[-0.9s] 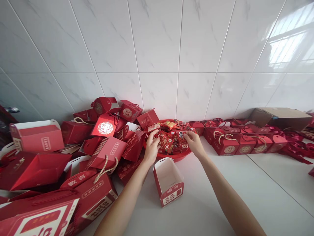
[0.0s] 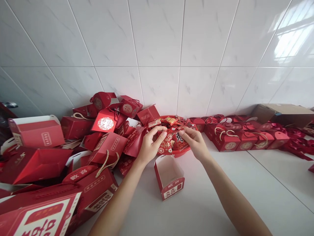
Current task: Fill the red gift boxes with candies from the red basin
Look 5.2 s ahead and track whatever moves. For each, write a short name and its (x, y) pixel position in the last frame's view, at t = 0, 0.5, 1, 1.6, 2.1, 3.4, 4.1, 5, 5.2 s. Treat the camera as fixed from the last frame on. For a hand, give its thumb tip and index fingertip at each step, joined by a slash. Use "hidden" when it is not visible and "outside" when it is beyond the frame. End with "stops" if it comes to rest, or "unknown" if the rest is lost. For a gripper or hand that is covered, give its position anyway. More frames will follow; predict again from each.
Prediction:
red snack packet with black character: (180, 138) (181, 147) (190, 143) (179, 151) (170, 139) (171, 149) (172, 145) (175, 139) (177, 141)
red flower-patterned snack packet: (165, 145) (169, 152) (178, 150) (170, 158) (166, 152) (157, 173) (158, 170) (157, 169) (162, 170)
left hand: (166, 133)/(167, 130) (170, 139)/(169, 127) (174, 154)/(174, 159) (173, 142)/(174, 141) (165, 135)/(165, 140) (170, 139)/(163, 148) (165, 135)/(157, 151) (165, 137)/(157, 154) (170, 140)/(165, 154)
right hand: (179, 131)/(186, 140) (178, 137)/(181, 145) (187, 132)/(188, 141) (177, 140)/(178, 149) (169, 148)/(173, 139) (180, 146)/(186, 152) (183, 146)/(184, 152) (182, 145)/(179, 152) (178, 145)/(175, 142)

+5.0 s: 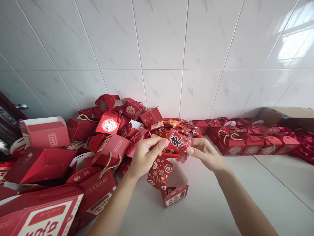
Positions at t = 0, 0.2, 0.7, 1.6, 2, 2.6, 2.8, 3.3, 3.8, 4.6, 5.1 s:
red snack packet with black character: (178, 142) (180, 144) (176, 153) (191, 136) (194, 134) (196, 133) (194, 136) (191, 137) (172, 155) hidden hidden
red flower-patterned snack packet: (159, 172) (165, 174) (166, 165) (178, 146) (180, 143) (179, 139) (178, 142) (179, 145) (168, 187) stops
left hand: (168, 140)/(159, 157) (173, 142)/(168, 157) (166, 135)/(166, 147) (181, 151)/(181, 144) (181, 153)/(180, 141) (174, 142)/(175, 142) (173, 145)/(175, 141) (175, 145)/(175, 139) (169, 143)/(171, 142) (160, 177)/(163, 174) (161, 183)/(161, 177)
right hand: (185, 148)/(182, 155) (181, 148)/(178, 145) (177, 162)/(175, 157) (187, 139)/(187, 137) (190, 137)/(189, 132) (193, 134)/(193, 133) (189, 139)/(190, 138) (187, 141)/(187, 137) (171, 162)/(183, 165) (176, 172)/(171, 177) (170, 185)/(176, 199)

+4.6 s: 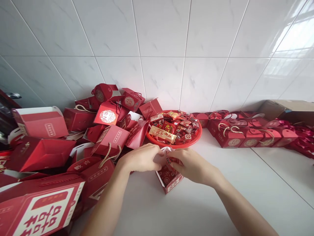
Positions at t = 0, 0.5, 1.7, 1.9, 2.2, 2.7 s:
left hand: (160, 167)/(162, 164) (161, 172)/(161, 167) (163, 167)/(168, 155) (163, 167)/(170, 154) (172, 170)/(172, 168) (175, 174)/(171, 169)
right hand: (175, 162)/(171, 167) (169, 174)/(175, 187) (178, 187)/(181, 178) (178, 188)/(181, 175) (176, 176)/(183, 169) (179, 181)/(180, 163)

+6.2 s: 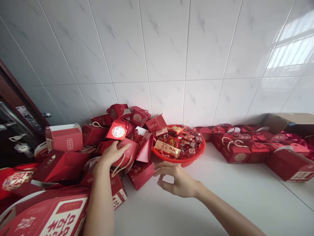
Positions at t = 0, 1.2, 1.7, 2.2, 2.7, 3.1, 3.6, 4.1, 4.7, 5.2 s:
red gift box with rope handles: (125, 155) (125, 154) (124, 154) (127, 153) (134, 154) (160, 170) (177, 188) (176, 184) (180, 191) (181, 203)
left hand: (129, 143)/(119, 142) (129, 141)/(126, 136) (131, 142)/(126, 138) (132, 141)/(129, 138) (128, 130)/(132, 128) (168, 160)/(167, 145) (175, 180)/(174, 175) (169, 168)/(169, 166) (170, 168)/(173, 170) (164, 185)/(164, 188)
right hand: (159, 184)/(153, 181) (163, 182)/(157, 180) (123, 180)/(115, 178) (119, 177)/(116, 169) (129, 132)/(125, 133) (150, 142)/(144, 138) (172, 157)/(169, 154) (181, 175)/(183, 168) (189, 170)/(182, 168) (180, 173)/(173, 182)

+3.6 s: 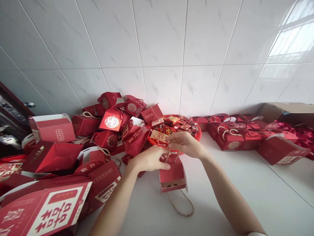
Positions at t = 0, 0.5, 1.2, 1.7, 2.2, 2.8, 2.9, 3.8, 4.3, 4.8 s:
red gift box with rope handles: (172, 174) (171, 172) (175, 177) (176, 188) (172, 178) (174, 174) (175, 174) (169, 170) stops
left hand: (170, 168)/(169, 162) (165, 157)/(165, 155) (166, 157)/(168, 158) (160, 172)/(160, 175) (160, 170)/(161, 169) (159, 175)/(156, 169) (159, 176)/(155, 170) (166, 150)/(165, 151) (170, 141)/(170, 135) (167, 133)/(166, 132)
right hand: (167, 146)/(165, 143) (176, 162)/(178, 156) (184, 158)/(177, 157) (176, 161)/(168, 170) (171, 169)/(171, 178) (193, 180)/(187, 168) (191, 179)/(185, 167) (182, 134)/(177, 124) (180, 123)/(177, 123) (179, 122)/(175, 122)

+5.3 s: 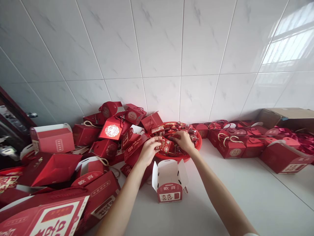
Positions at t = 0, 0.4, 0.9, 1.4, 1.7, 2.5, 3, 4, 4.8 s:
small red patterned candy packet: hidden hidden hidden (177, 135) (171, 138) hidden hidden hidden hidden
left hand: (162, 143)/(161, 139) (163, 145)/(163, 141) (163, 145)/(164, 141) (164, 146)/(166, 142) stops
right hand: (173, 138)/(173, 137) (187, 126)/(188, 127) (181, 137)/(175, 133) (181, 128)/(187, 138) (175, 133)/(179, 141) (173, 137)/(170, 138) (168, 141)/(168, 143) (191, 151)/(182, 146) (178, 136)/(183, 139)

